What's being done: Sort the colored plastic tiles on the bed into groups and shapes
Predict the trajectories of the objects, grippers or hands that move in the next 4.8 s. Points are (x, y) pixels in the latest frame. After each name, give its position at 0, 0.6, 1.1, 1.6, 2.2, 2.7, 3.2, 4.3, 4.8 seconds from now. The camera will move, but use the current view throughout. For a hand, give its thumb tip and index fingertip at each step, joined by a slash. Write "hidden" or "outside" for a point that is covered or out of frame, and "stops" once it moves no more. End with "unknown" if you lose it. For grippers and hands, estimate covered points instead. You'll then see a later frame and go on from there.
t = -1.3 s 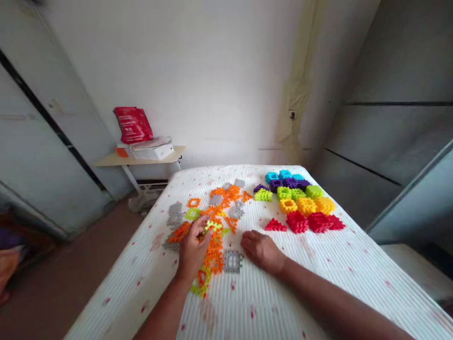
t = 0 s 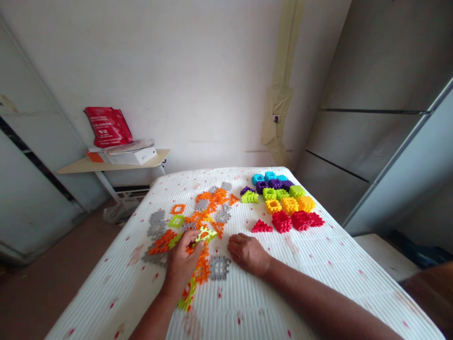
lime green triangle tile: (250, 195) (250, 195) (249, 194) (250, 181) (249, 192) stops
right hand: (231, 250)/(234, 257) (258, 197)/(252, 193) (256, 193)/(252, 193) (260, 185)/(256, 183) (257, 192)/(254, 191) (256, 192)/(254, 193) (256, 193)/(254, 193) (225, 224)/(221, 226) (218, 236)/(216, 238)

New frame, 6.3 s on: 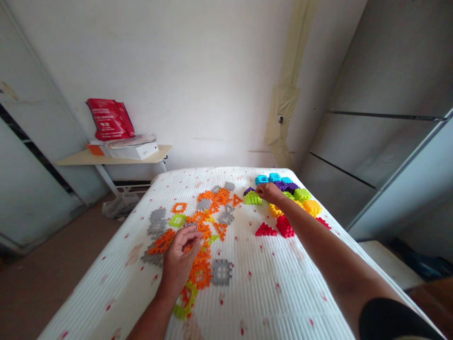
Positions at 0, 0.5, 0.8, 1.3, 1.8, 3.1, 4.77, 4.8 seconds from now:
lime green square tile: (178, 221) (178, 221) (178, 221) (178, 220) (177, 217) (277, 205) hidden hidden
left hand: (201, 239)/(196, 230) (193, 236)/(191, 229) (147, 235)/(150, 230) (177, 227)/(177, 224) (173, 220)/(173, 227) (229, 243)/(212, 225) (223, 241)/(210, 227) (223, 241)/(210, 227)
right hand: (262, 194)/(258, 195) (257, 196)/(251, 195) (233, 248)/(235, 254) (234, 261)/(237, 267) (234, 259)/(239, 265) (278, 213)/(274, 200) unknown

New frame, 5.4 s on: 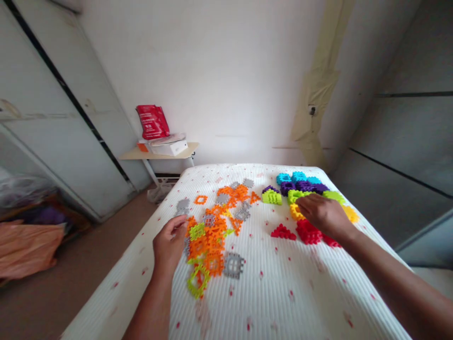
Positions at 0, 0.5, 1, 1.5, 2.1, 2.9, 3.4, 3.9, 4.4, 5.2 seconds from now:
lime green four-pane square tile: (197, 231) (198, 232) (199, 231) (198, 234) (194, 226) (205, 229) (242, 250) (254, 257) (255, 261) (253, 253)
left hand: (186, 223)/(185, 217) (197, 239)/(198, 231) (194, 240)/(198, 238) (196, 242)/(200, 231) (190, 229)/(188, 224) (201, 234)/(198, 233) (233, 256)/(236, 243) (247, 264)/(246, 241) (247, 261)/(248, 253) (251, 262)/(245, 255)
right hand: (301, 205)/(302, 210) (265, 275)/(270, 279) (266, 270)/(270, 278) (266, 269)/(270, 277) (265, 267)/(271, 276) (266, 267)/(270, 274) (268, 262)/(265, 264) (265, 271)/(256, 246) (268, 269)/(256, 247) (257, 269)/(259, 249)

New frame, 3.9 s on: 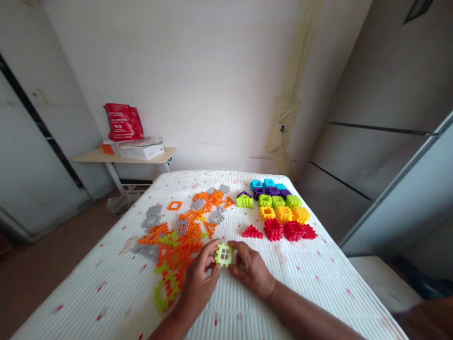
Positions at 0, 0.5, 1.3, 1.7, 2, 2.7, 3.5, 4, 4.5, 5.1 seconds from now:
lime green four-pane square tile: (224, 255) (226, 258) (224, 250) (243, 224) (281, 194) (285, 196) (293, 199) stops
lime green triangle tile: (169, 240) (169, 240) (169, 240) (169, 240) (169, 240) (169, 240) (169, 240) (172, 241) (174, 236) (201, 242)
left hand: (217, 262)/(218, 241) (218, 260)/(219, 253) (221, 259)/(216, 254) (213, 255)/(208, 247) (205, 252)/(202, 247) (204, 250)/(201, 247) (142, 248)/(143, 245) (160, 247)/(172, 236) (162, 246)/(168, 241) (192, 251)/(196, 243)
right hand: (235, 268)/(228, 245) (237, 265)/(227, 246) (227, 266)/(229, 247) (245, 234)/(248, 217) (282, 197)/(285, 194) (277, 200)/(280, 197) (248, 218)/(254, 222) (230, 265)/(237, 271) (231, 265)/(238, 269) (227, 257)/(223, 246)

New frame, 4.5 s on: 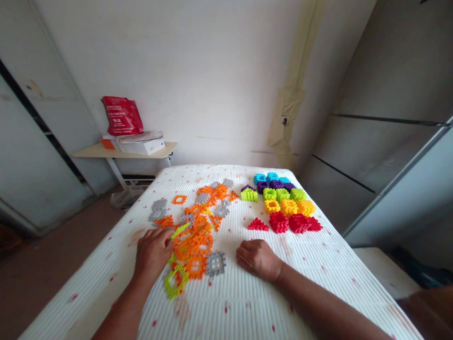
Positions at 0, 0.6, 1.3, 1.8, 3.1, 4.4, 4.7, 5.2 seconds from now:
lime green triangle tile: (180, 230) (208, 235) (226, 240) (232, 212) (249, 188) stops
left hand: (169, 239)/(174, 234) (200, 244)/(202, 235) (213, 249)/(217, 247) (220, 219)/(222, 219) (240, 192)/(240, 195) stops
right hand: (238, 256)/(244, 261) (234, 249)/(229, 239) (235, 242)/(237, 241) (250, 233)/(246, 238) (249, 250)/(250, 259) stops

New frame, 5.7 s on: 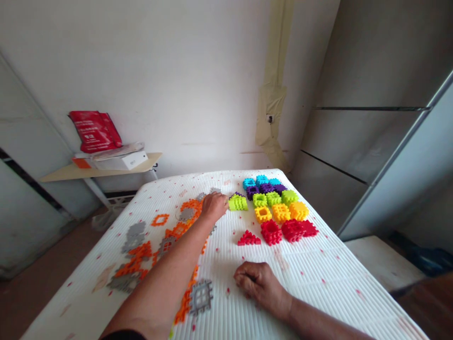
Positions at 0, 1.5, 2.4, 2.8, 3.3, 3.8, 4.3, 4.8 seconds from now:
lime green square frame tile: hidden (178, 298) (206, 273) (267, 205) (260, 196) (259, 198) (254, 202) (254, 202)
left hand: (226, 203)/(227, 203) (168, 295)/(175, 273) (200, 269)/(208, 254) (176, 262)/(187, 244) (124, 267)/(132, 260) (128, 271)/(133, 261) (156, 282)/(158, 279) (181, 295)/(177, 273)
right hand: (238, 276)/(238, 289) (236, 279)/(233, 280) (208, 292)/(208, 258) (263, 209)/(261, 197) (261, 201)/(259, 192) (261, 201)/(259, 194) (232, 271)/(230, 271) (227, 293)/(229, 298)

